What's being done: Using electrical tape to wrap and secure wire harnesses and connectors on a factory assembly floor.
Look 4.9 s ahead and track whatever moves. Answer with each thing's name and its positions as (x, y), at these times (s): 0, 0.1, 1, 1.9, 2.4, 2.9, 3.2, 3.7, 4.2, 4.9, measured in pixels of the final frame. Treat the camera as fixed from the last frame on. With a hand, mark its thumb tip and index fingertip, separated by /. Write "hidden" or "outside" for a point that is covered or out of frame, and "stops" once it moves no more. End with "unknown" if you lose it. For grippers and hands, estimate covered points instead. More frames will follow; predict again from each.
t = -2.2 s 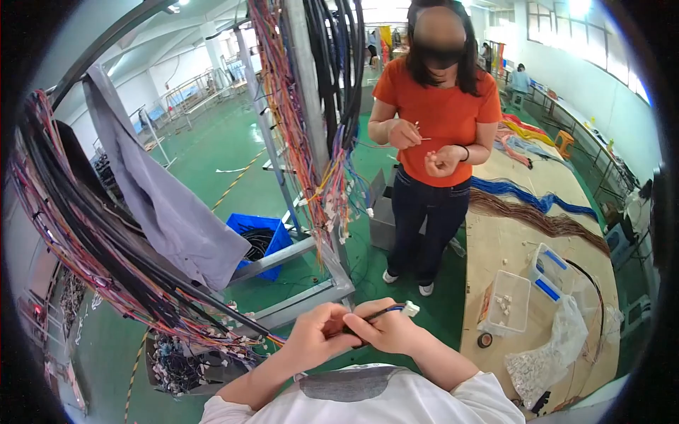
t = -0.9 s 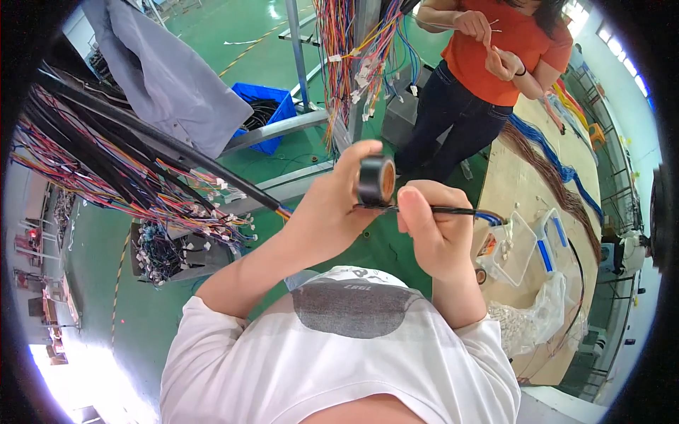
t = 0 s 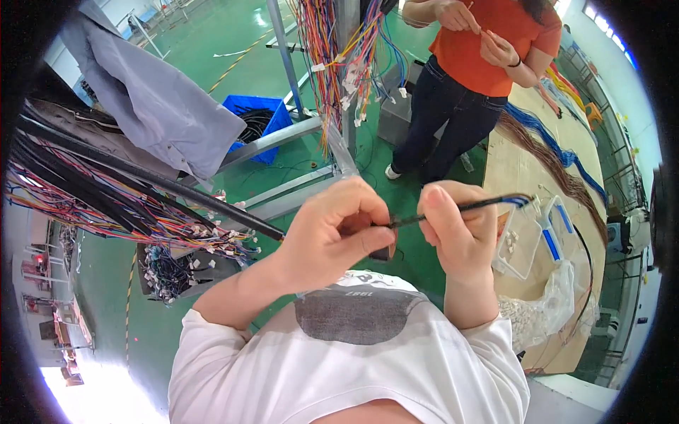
black electrical tape roll: (382, 246) (384, 237) (327, 175) (387, 224) (347, 155) (396, 173) (373, 162) (387, 242) (325, 158) (352, 175)
black-sleeved wire harness with white connectors: (403, 222) (404, 215) (374, 201) (370, 212) (393, 196) (407, 199) (409, 198) (399, 211) (389, 192) (386, 198)
left hand: (389, 235)/(384, 226) (388, 227)/(383, 221) (323, 194)/(345, 152) (385, 228)/(391, 189) (375, 177)/(385, 150) (396, 216)/(393, 169) (405, 203)/(388, 135) (378, 284)/(389, 218) (370, 184)/(357, 128) (379, 208)/(369, 148)
right hand: (435, 190)/(430, 226) (429, 189)/(426, 226) (394, 190)/(390, 210) (390, 189)/(399, 214) (428, 182)/(410, 202) (428, 180)/(410, 205) (429, 172)/(423, 213) (456, 168)/(454, 209) (470, 156)/(476, 208) (448, 156)/(443, 200)

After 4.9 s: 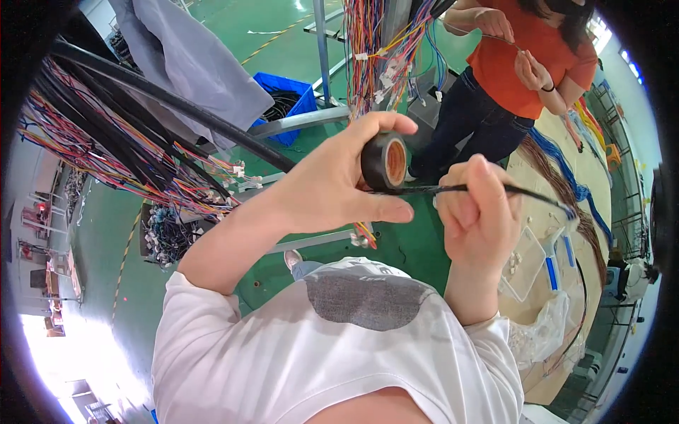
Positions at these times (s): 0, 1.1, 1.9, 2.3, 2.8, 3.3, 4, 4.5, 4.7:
black electrical tape roll: (385, 162) hidden (470, 275) (491, 307) (431, 172) (415, 217) (475, 196) (487, 196) (482, 204)
black-sleeved wire harness with white connectors: (416, 190) (368, 156) (358, 106) (325, 82) (364, 94) (347, 180) (424, 206) (414, 190) (411, 185)
left hand: (406, 199)/(405, 139) (369, 165)/(362, 164) (345, 111)/(353, 98) (320, 90)/(324, 78) (363, 105)/(363, 91) (340, 118)/(338, 100) (409, 211)/(413, 203) (406, 197)/(407, 191) (405, 197)/(405, 188)
right hand: (482, 160)/(471, 200) (368, 182)/(363, 173) (529, 338)/(489, 280) (488, 252)/(484, 211) (408, 181)/(427, 165) (406, 224)/(411, 217) (452, 210)/(469, 190) (488, 201)/(481, 182) (484, 207)/(478, 188)

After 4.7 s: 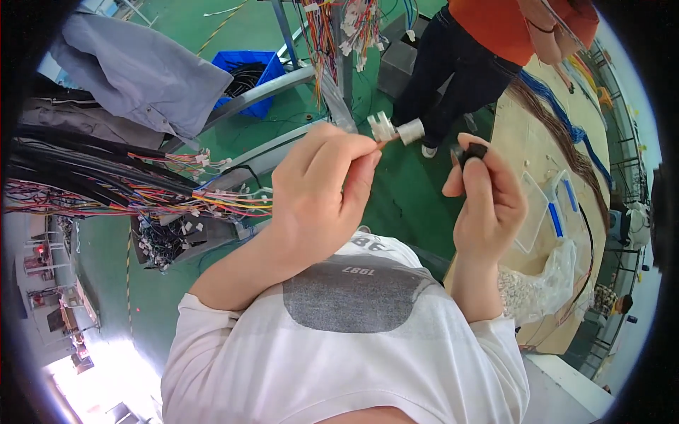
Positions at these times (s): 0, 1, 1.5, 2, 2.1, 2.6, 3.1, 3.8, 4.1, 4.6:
black electrical tape roll: (472, 157) (396, 172) (400, 172) (396, 173) (396, 173) (402, 190) (393, 203) (377, 146) (361, 165) (405, 185)
black-sleeved wire harness with white connectors: (379, 144) (383, 166) (387, 170) (384, 171) (384, 171) (402, 171) (397, 182) (399, 170) (401, 175) (406, 166)
left hand: (374, 159)/(371, 149) (382, 168)/(390, 159) (383, 171)/(394, 159) unknown
right hand: (475, 161)/(465, 137) (407, 186)/(444, 116) (407, 182)/(445, 116) (412, 177)/(440, 117) (411, 176)/(439, 117) (415, 164)/(426, 130) (411, 164)/(410, 142) (406, 167)/(406, 132) (412, 163)/(416, 129) (416, 157)/(410, 122)

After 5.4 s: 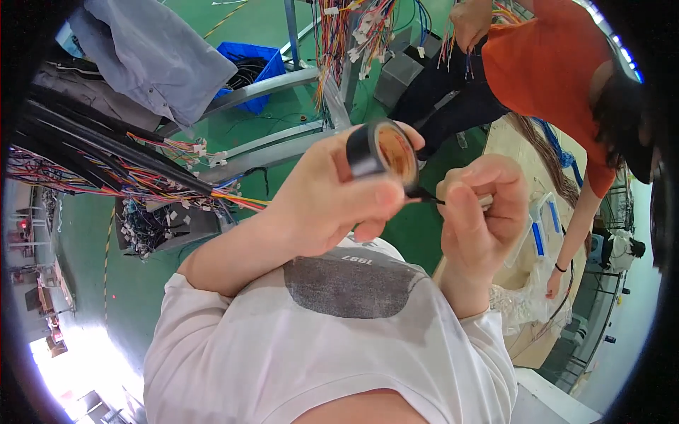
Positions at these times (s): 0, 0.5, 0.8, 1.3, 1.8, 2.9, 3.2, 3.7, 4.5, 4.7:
black electrical tape roll: (382, 157) (415, 234) (404, 225) (411, 182) (363, 193) (372, 158) (377, 253) (380, 160) (397, 162) (401, 162)
black-sleeved wire harness with white connectors: (426, 199) (431, 214) (420, 206) (416, 208) (413, 212) (414, 204) (424, 216) (431, 200) (405, 131) (415, 143)
left hand: (412, 199)/(416, 154) (421, 224)/(416, 212) (413, 218)/(406, 206) (415, 225)/(420, 187) (394, 232)/(402, 167) (379, 151)/(404, 157) (410, 268)/(411, 174) (411, 197)/(412, 148) (396, 154)/(389, 153) (411, 160)/(401, 158)
right hand: (458, 191)/(469, 177) (452, 201)/(461, 173) (433, 238)/(435, 197) (420, 204)/(430, 214) (444, 202)/(435, 214) (437, 198)/(433, 214) (463, 186)/(448, 202) (456, 187)/(436, 191) (385, 182)/(407, 136) (411, 168)/(403, 148)

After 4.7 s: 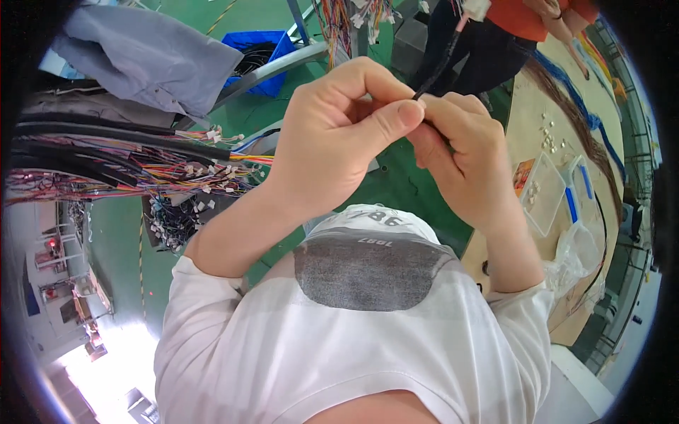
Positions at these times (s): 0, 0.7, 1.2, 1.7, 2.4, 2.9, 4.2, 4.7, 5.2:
black electrical tape roll: (409, 119) (423, 116) (433, 115) (449, 118) hidden hidden (429, 133) (442, 136) (427, 167)
black-sleeved wire harness with white connectors: (419, 95) (476, 172) (440, 136) (412, 133) (481, 73) (422, 131) (426, 122) (426, 134) (434, 139)
left hand: (416, 111)/(405, 111) (492, 190)/(447, 209) (436, 140)/(423, 181) (407, 135)/(398, 134) (474, 80)/(463, 88) (424, 145)/(415, 134) (417, 134)/(436, 115) (433, 140)/(444, 117) (421, 128)/(419, 137)
right hand: (421, 124)/(409, 103) (476, 215)/(478, 217) (465, 133)/(434, 120) (417, 112)/(415, 119) (328, 150)/(340, 147) (422, 139)/(428, 135) (437, 135)/(473, 73) (445, 130)/(475, 72) (450, 135)/(444, 119)

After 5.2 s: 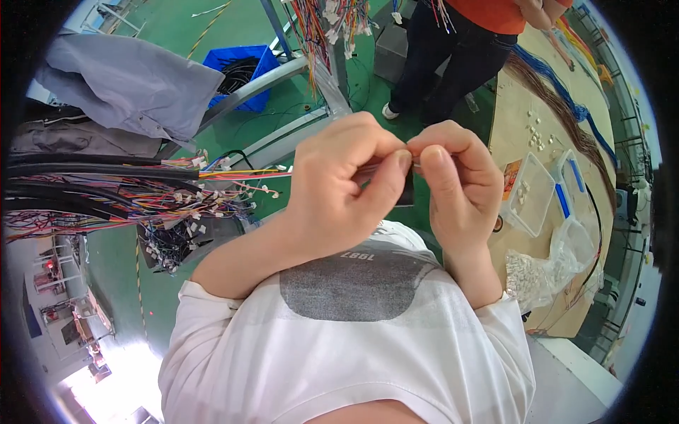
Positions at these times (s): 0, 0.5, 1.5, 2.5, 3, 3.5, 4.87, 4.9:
black electrical tape roll: (404, 191) (396, 177) (383, 157) (375, 162) (371, 165) (350, 138) hidden hidden
black-sleeved wire harness with white connectors: (411, 162) (395, 146) (384, 174) (408, 161) (390, 163) (386, 158) (366, 153) (368, 153)
left hand: (397, 152)/(396, 160) (369, 159)/(380, 155) (392, 168)/(391, 152) (397, 178)/(383, 170) (376, 143)/(398, 148) (359, 142)/(356, 150) (367, 176)/(369, 147) (365, 171)/(371, 148)
right hand: (426, 158)/(420, 141) (388, 146)/(387, 138) (399, 168)/(397, 155) (403, 165)/(409, 150) (394, 170)/(396, 159) (373, 171)/(379, 157) (367, 169)/(365, 153) (371, 167)/(369, 151)

